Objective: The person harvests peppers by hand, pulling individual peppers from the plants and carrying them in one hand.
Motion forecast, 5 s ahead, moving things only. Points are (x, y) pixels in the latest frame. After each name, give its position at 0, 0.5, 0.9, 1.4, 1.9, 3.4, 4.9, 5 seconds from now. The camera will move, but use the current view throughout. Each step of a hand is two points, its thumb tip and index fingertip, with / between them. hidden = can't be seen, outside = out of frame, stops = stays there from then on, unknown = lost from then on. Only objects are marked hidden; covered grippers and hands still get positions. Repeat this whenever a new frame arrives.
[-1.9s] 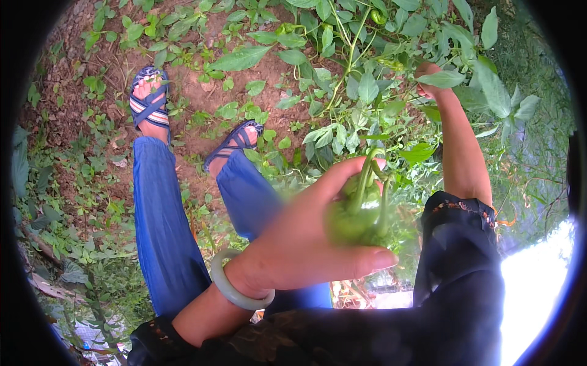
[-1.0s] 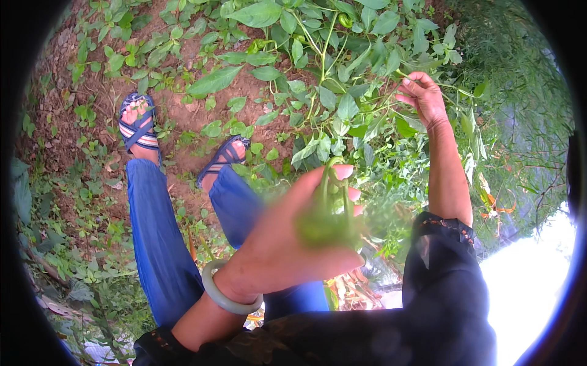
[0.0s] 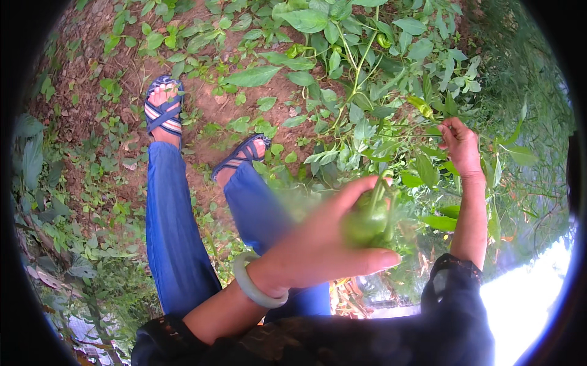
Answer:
bunch of green peppers: (369, 216) (373, 227) (381, 250) (372, 259) (378, 255) (394, 240) (392, 236) (392, 235)
small green pepper: (421, 107) (425, 102) (386, 178) hidden hidden hidden hidden hidden
curved green pepper: (382, 40) (382, 40) (382, 40) (382, 40) hidden hidden (361, 98) (361, 98)
left hand: (385, 260)/(377, 185) (382, 267)/(380, 194) (380, 281)/(397, 220) (373, 279)/(390, 228) (381, 279)/(399, 221) (390, 272)/(400, 215) (389, 268)/(397, 210) (390, 268)/(397, 211)
right hand: (443, 129)/(444, 127) (435, 131)/(438, 122) (419, 203)/(420, 202) (387, 192)/(383, 189) (358, 113)/(361, 108) (386, 114)/(385, 105) (380, 105)/(378, 99) (380, 105)/(378, 99)

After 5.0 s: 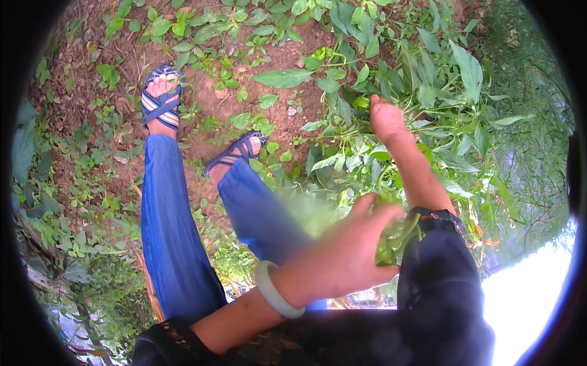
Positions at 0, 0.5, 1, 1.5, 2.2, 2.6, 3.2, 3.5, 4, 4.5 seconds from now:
bunch of green peppers: (394, 236) (392, 235) (392, 234) (394, 235) (393, 236) (396, 236) (395, 240) (400, 237) (313, 240) (316, 341)
curved green pepper: (362, 102) (370, 100) (381, 96) (361, 112) (355, 119) (361, 126) (363, 115) (356, 94) (340, 138) hidden
left hand: (392, 267)/(399, 213) (394, 265)/(401, 210) (395, 265)/(401, 209) (397, 264)/(403, 210) (394, 267)/(404, 208) (397, 267)/(403, 207) (403, 269)/(405, 209) (401, 267)/(407, 207) (323, 266)/(319, 186) outside/(324, 263)
right hand: (378, 110)/(376, 104) (379, 105)/(383, 93) (378, 104)/(380, 94) (377, 112)/(377, 100) (372, 124)/(369, 107) (380, 132)/(377, 117) (379, 121)/(379, 109) (357, 100)/(367, 93) (346, 156)/(348, 142) (334, 338)/(352, 331)

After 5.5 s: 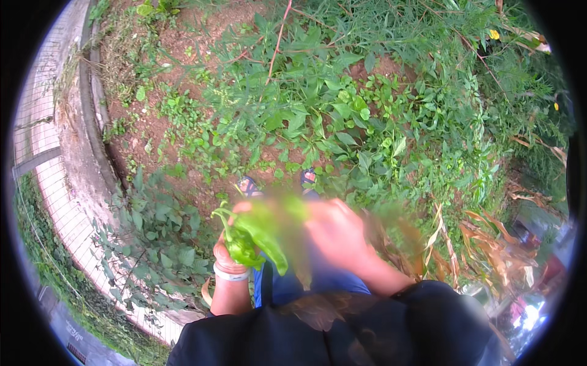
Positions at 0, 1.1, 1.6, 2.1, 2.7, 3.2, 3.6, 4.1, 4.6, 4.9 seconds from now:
bunch of green peppers: (255, 238) (229, 245) (225, 232) (226, 225) (231, 222) (230, 229) (231, 234) (236, 244) (247, 245) (246, 247)
left hand: (219, 252)/(245, 203) (208, 261)/(230, 224) (210, 251)/(222, 222) (214, 240)/(223, 220) (217, 241)/(226, 216) (211, 241)/(226, 217) (210, 244)/(230, 218) (217, 249)/(241, 221) (223, 253)/(242, 224) (228, 255)/(250, 220)
right hand: (310, 222)/(310, 205) (291, 181)/(291, 176) (273, 139)/(275, 138) (311, 95)/(309, 89) (339, 96)/(345, 93) (345, 118)/(353, 116) (343, 133)/(352, 121) (348, 147)/(356, 126) (340, 141)/(346, 126) (345, 138)/(351, 119)

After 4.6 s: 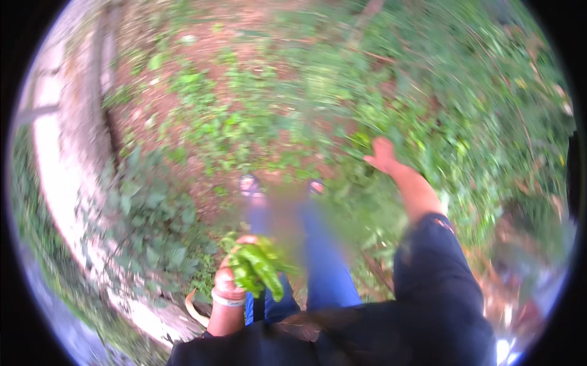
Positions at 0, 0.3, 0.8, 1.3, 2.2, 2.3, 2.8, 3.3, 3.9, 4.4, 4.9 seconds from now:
bunch of green peppers: (257, 265) (258, 269) (244, 286) (220, 306) (156, 326) (157, 320) (165, 321) (158, 334) (157, 355) (135, 349) (96, 318)
left hand: (228, 273)/(253, 238) (235, 277)/(265, 237) (215, 293)/(243, 251) (185, 315)/(209, 269) (134, 333)/(136, 295) (135, 330)/(139, 292) (145, 328)/(148, 294) (137, 337)/(137, 305) (140, 359)/(134, 326) (124, 359)/(112, 324) (92, 330)/(83, 295)
right hand: (362, 159)/(371, 144) (370, 156)/(379, 139) (351, 141)/(353, 130) (377, 154)/(377, 141) (408, 216)/(410, 208) (405, 218)/(408, 209) (385, 206)/(391, 199) (389, 209)/(392, 199) (404, 211)/(407, 203) (398, 197)/(400, 189) (342, 167)/(351, 162)

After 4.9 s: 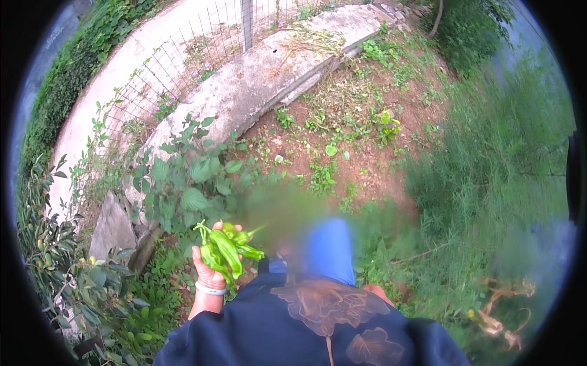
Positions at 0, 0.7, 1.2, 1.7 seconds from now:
bunch of green peppers: (226, 251) (220, 107) (193, 5) hidden
left hand: (190, 245)/(218, 222) (188, 105)/(209, 92) outside/(187, 2) unknown
right hand: (363, 288)/(364, 289) (377, 167)/(379, 172) (324, 39)/(326, 44) (344, 66)/(348, 74)

